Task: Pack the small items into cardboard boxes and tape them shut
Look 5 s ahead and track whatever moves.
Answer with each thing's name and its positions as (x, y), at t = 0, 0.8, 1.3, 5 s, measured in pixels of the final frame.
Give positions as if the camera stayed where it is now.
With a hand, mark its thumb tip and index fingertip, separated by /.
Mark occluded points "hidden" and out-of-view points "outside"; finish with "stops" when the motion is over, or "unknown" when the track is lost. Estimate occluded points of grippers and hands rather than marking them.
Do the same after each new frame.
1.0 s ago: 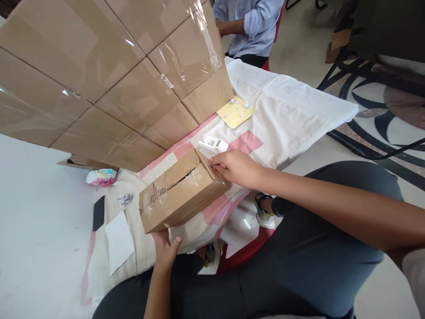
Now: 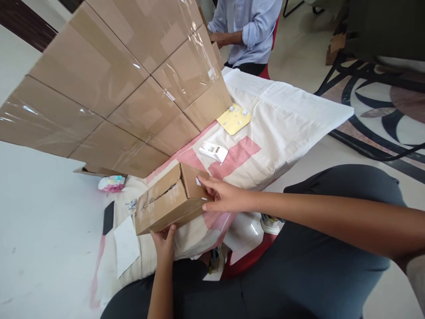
brown cardboard box with taped seam: (171, 200) (172, 200) (170, 202) (235, 74)
pink and white wipes pack: (112, 183) (112, 183) (112, 183) outside
small white label sticker: (198, 182) hidden hidden (245, 77)
left hand: (173, 222)/(157, 214) (173, 222)/(159, 215) (165, 224)/(153, 216) outside
right hand: (201, 209)/(193, 177) (206, 215)/(198, 182) (207, 226)/(195, 184) (4, 203)/(55, 190)

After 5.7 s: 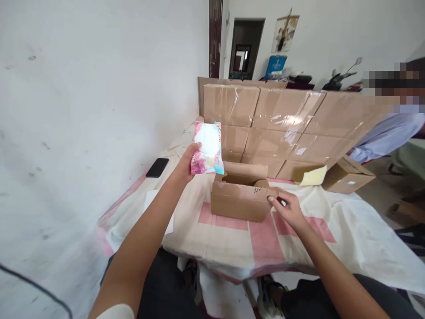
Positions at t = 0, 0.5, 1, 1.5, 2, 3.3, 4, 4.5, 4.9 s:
folding cardboard box with scribbled flaps: (240, 193) (236, 198) (236, 198) (236, 198) (238, 202) (227, 205) (221, 204) (223, 203) (224, 203)
pink and white wipes pack: (208, 149) (317, 207) (344, 184) (300, 185) (265, 177) (226, 188) (216, 196) (221, 196) (219, 201)
left hand: (201, 143)/(203, 146) (288, 235)/(282, 218) (170, 203)/(161, 195) (199, 183)/(202, 171) (223, 225)/(229, 218) (221, 226)/(212, 214) (211, 215)/(199, 206) (208, 213)/(199, 206) (207, 213)/(198, 206)

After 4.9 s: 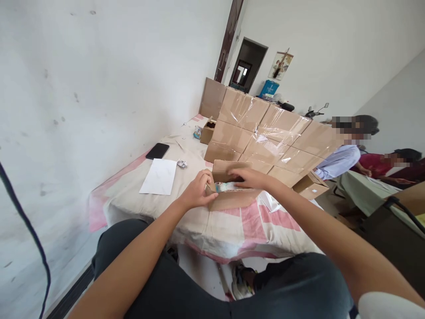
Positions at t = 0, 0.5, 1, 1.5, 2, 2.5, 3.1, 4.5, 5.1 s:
folding cardboard box with scribbled flaps: (232, 187) (240, 189) (242, 195) (241, 198) stops
pink and white wipes pack: (226, 186) (241, 189) hidden hidden hidden hidden hidden hidden hidden
left hand: (216, 194)/(210, 186) (227, 204)/(230, 184) (224, 189)/(216, 167) (221, 190)/(225, 187) (223, 203)/(225, 188) (223, 201)/(227, 187) (221, 203)/(228, 188) (220, 200)/(227, 186) (221, 200)/(227, 186)
right hand: (237, 183)/(229, 177) (270, 187)/(256, 183) (259, 199)/(269, 181) (261, 197)/(258, 193) (280, 191)/(273, 190) (278, 200)/(276, 203) (274, 201)/(277, 203) (275, 202)/(285, 204) (275, 204)/(282, 204)

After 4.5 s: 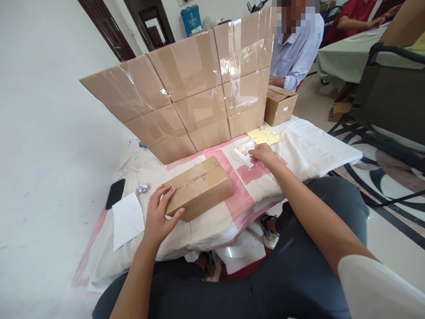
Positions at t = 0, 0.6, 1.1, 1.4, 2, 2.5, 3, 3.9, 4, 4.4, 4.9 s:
folding cardboard box with scribbled flaps: (198, 189) (198, 188) (197, 187) (197, 187) (189, 185) (192, 184) (195, 186) stops
right hand: (248, 155)/(256, 152) (249, 157)/(254, 153) (252, 159)/(256, 156) (253, 158)/(257, 156) (258, 152)/(264, 153) (250, 155)/(264, 159) (249, 156)/(263, 159) (251, 156)/(257, 161) (251, 156)/(258, 162) (251, 157)/(263, 160) (253, 159)/(259, 155)

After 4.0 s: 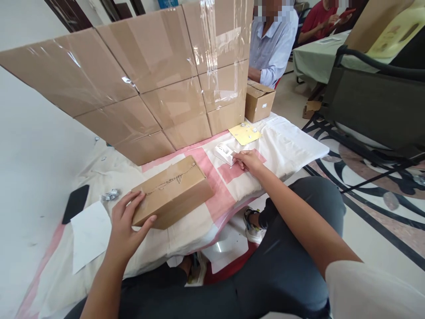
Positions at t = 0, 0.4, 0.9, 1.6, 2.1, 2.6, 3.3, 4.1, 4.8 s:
folding cardboard box with scribbled flaps: (171, 192) (171, 192) (172, 191) (172, 193) (171, 195) (160, 188) stops
strip of clear tape: hidden hidden hidden hidden (221, 157) (203, 173) (194, 187) (190, 195) (187, 195)
left hand: (153, 213)/(145, 193) (153, 212)/(145, 192) (152, 212)/(145, 193) (152, 211)/(146, 193) (154, 215)/(145, 194) (156, 206)/(153, 197) (191, 187)/(191, 185) (184, 191)/(175, 184) (178, 192)/(165, 185)
right hand: (232, 154)/(238, 160) (231, 155)/(244, 157) (233, 157)/(240, 153) (235, 161)/(240, 154) (226, 162)/(229, 152) (208, 180)/(211, 169) (203, 200)/(197, 185) (206, 192)/(190, 192) (197, 198)/(195, 201)

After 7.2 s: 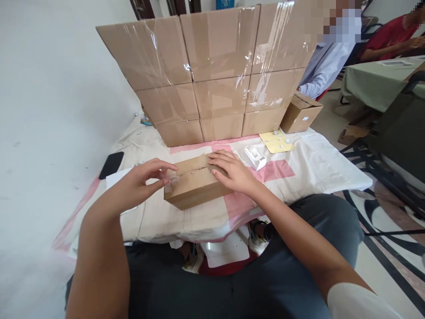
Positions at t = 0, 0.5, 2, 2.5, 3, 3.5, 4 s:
left hand: (172, 179)/(176, 172) (173, 175)/(176, 167) (175, 172)/(176, 155) (172, 172)/(170, 151) (178, 176)/(179, 158) (175, 179)/(179, 161) (177, 174)/(174, 165)

